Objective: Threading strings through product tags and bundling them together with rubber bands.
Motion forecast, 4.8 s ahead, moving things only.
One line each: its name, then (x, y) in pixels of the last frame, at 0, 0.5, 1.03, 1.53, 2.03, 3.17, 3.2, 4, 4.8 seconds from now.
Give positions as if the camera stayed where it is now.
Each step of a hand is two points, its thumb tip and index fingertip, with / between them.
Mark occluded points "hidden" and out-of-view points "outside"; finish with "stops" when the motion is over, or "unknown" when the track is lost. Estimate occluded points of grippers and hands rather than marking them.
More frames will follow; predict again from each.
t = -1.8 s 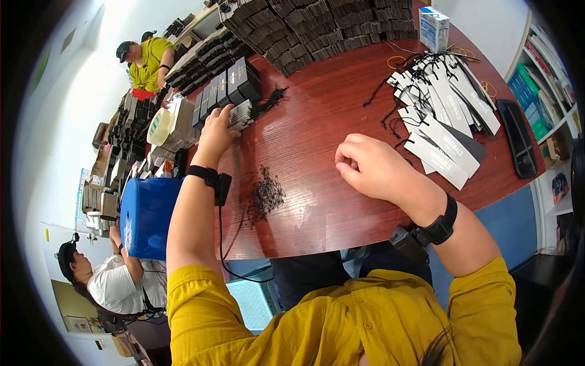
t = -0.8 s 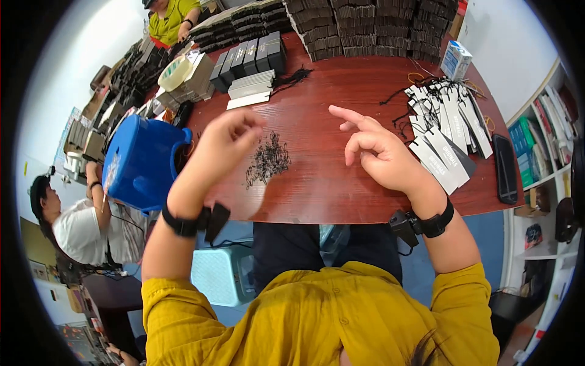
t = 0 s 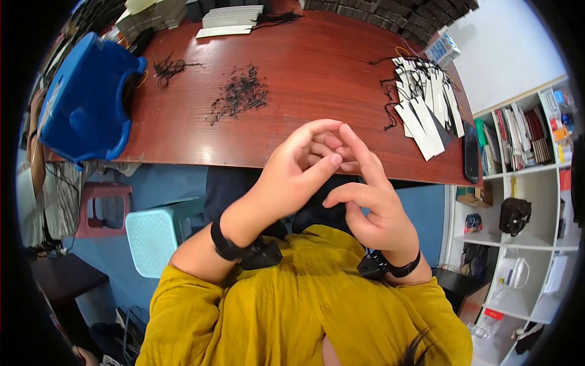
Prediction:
bunch of white tags with black strings: (420, 126) (420, 126) (420, 126) (420, 126) (420, 126) (417, 129) (413, 129) (405, 108) (346, 139)
left hand: (335, 161)/(341, 133) (345, 144)/(355, 143) (334, 139)/(351, 141) (332, 143)/(349, 142) (331, 142)/(349, 143) (343, 148)/(356, 148) (346, 149)/(359, 149) (364, 129)/(377, 130) (355, 117)/(361, 117)
right hand: (355, 202)/(333, 203) (337, 194)/(313, 187) (333, 193)/(311, 186) (334, 192)/(310, 189) (333, 192)/(309, 189) (410, 147)/(422, 135) (409, 148)/(421, 137) (402, 116)/(408, 106) (404, 142)/(408, 144)

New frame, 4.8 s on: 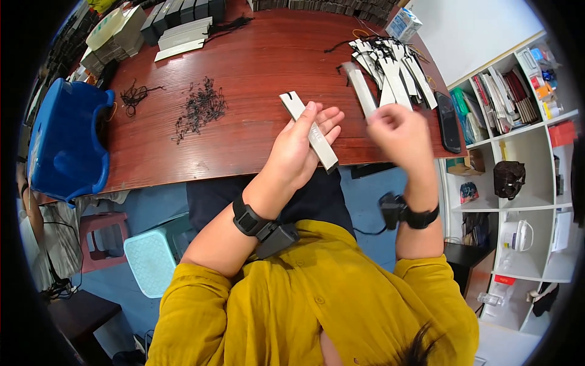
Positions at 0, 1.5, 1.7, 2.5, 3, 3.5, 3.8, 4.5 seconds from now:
left hand: (314, 107)/(322, 106) (319, 117)/(317, 110) (320, 111)/(320, 104) (319, 119)/(316, 109) (310, 116)/(313, 103) (315, 109)/(320, 108) (316, 112)/(319, 103) (318, 121)/(317, 109)
right hand: (370, 124)/(377, 124) (400, 99)/(414, 96) (361, 120)/(372, 113) (399, 100)/(410, 98) (340, 124)/(351, 120) (379, 102)/(388, 98) (345, 124)/(357, 118) (374, 98)/(386, 90)

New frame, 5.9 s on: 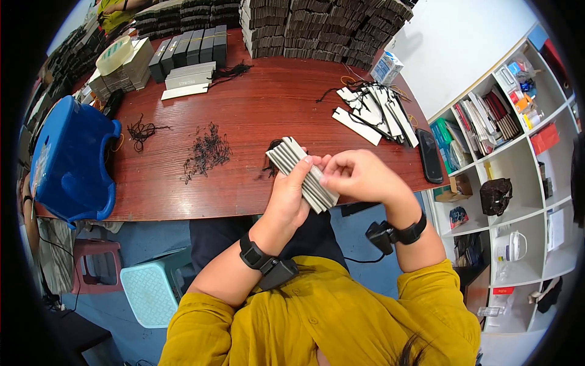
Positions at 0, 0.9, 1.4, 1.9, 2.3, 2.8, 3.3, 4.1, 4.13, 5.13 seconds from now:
bunch of white tags with black strings: (302, 174) (302, 177) (303, 173) (302, 177) (294, 166) (293, 167) (292, 165) (311, 176) (312, 177) (310, 169)
left hand: (308, 160)/(312, 152) (309, 167)/(309, 151) (305, 156)/(314, 150) (299, 159)/(309, 150) (286, 144)/(302, 143) (309, 154)/(305, 141) (319, 175)/(312, 154) (339, 197)/(331, 171) (339, 197)/(331, 171) (333, 186)/(326, 171)
right hand: (327, 173)/(335, 173) (357, 144)/(362, 135) (326, 183)/(335, 183) (372, 123)/(380, 115) (336, 132)/(339, 143) (306, 176)/(310, 163) (297, 196)/(297, 160) (300, 200)/(296, 175) stops

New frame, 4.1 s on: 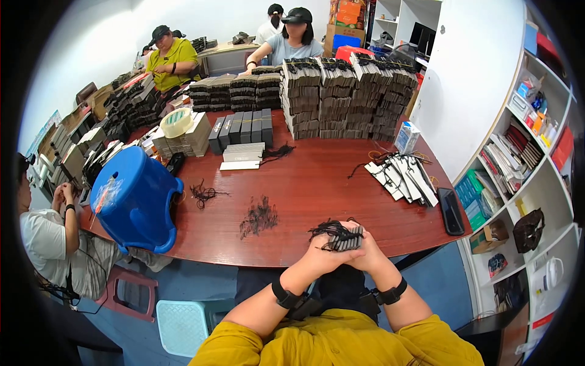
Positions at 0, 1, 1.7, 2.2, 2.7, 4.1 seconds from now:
bunch of white tags with black strings: (342, 238) (340, 232) (339, 231) (339, 230) (339, 231) (273, 235)
left hand: (362, 252)/(356, 232) (359, 244)/(353, 233) (359, 244)/(354, 232) (356, 243)/(351, 228) (358, 244)/(353, 233) (257, 215)/(273, 214)
right hand: (333, 257)/(330, 236) (333, 256)/(332, 235) (329, 251)/(329, 238) (329, 250)/(329, 238) (329, 251)/(329, 239) (354, 170)/(320, 172)

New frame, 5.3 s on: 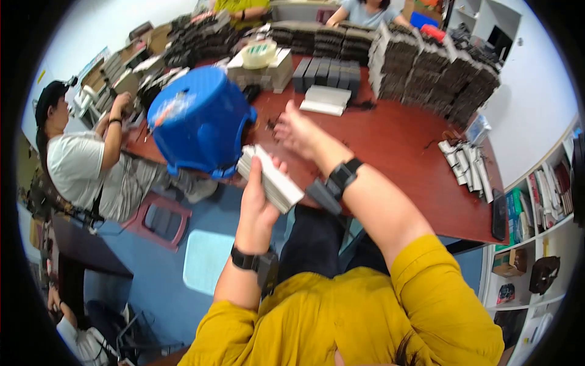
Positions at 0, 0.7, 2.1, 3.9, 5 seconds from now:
bunch of white tags with black strings: (270, 178) (312, 183) (288, 197) (291, 199) (389, 195)
left hand: (252, 155)/(268, 153) (297, 159)/(316, 160) (280, 180)/(297, 181) (282, 180)/(299, 183) (381, 171)/(396, 177)
right hand: (289, 101)/(281, 119) (398, 143)/(388, 133) (334, 109)/(336, 101) (332, 110)/(337, 103) (475, 188)/(484, 180)

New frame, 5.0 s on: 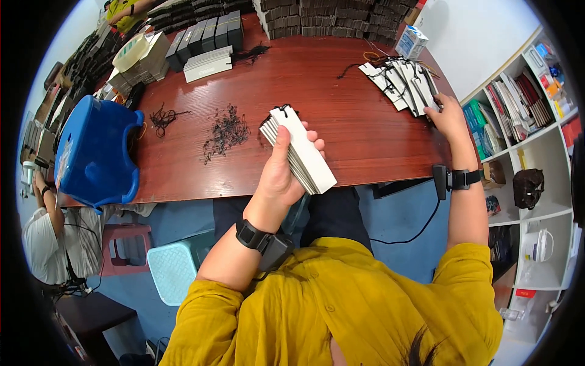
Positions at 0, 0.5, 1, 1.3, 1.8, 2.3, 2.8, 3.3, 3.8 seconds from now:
left hand: (275, 125)/(304, 123) (277, 126)/(303, 124) (292, 126)/(315, 122) (289, 126)/(315, 123) (303, 133)/(324, 128) (299, 133)/(311, 124) (305, 134)/(315, 125) (307, 137)/(315, 126) (310, 137)/(312, 125)
right hand: (427, 109)/(437, 97) (417, 106)/(428, 98) (333, 153)/(343, 130) (319, 157)/(333, 137) (320, 163)/(333, 142) (392, 128)/(405, 122) (329, 145)/(337, 147) (318, 161)/(337, 152) (404, 107)/(417, 103)

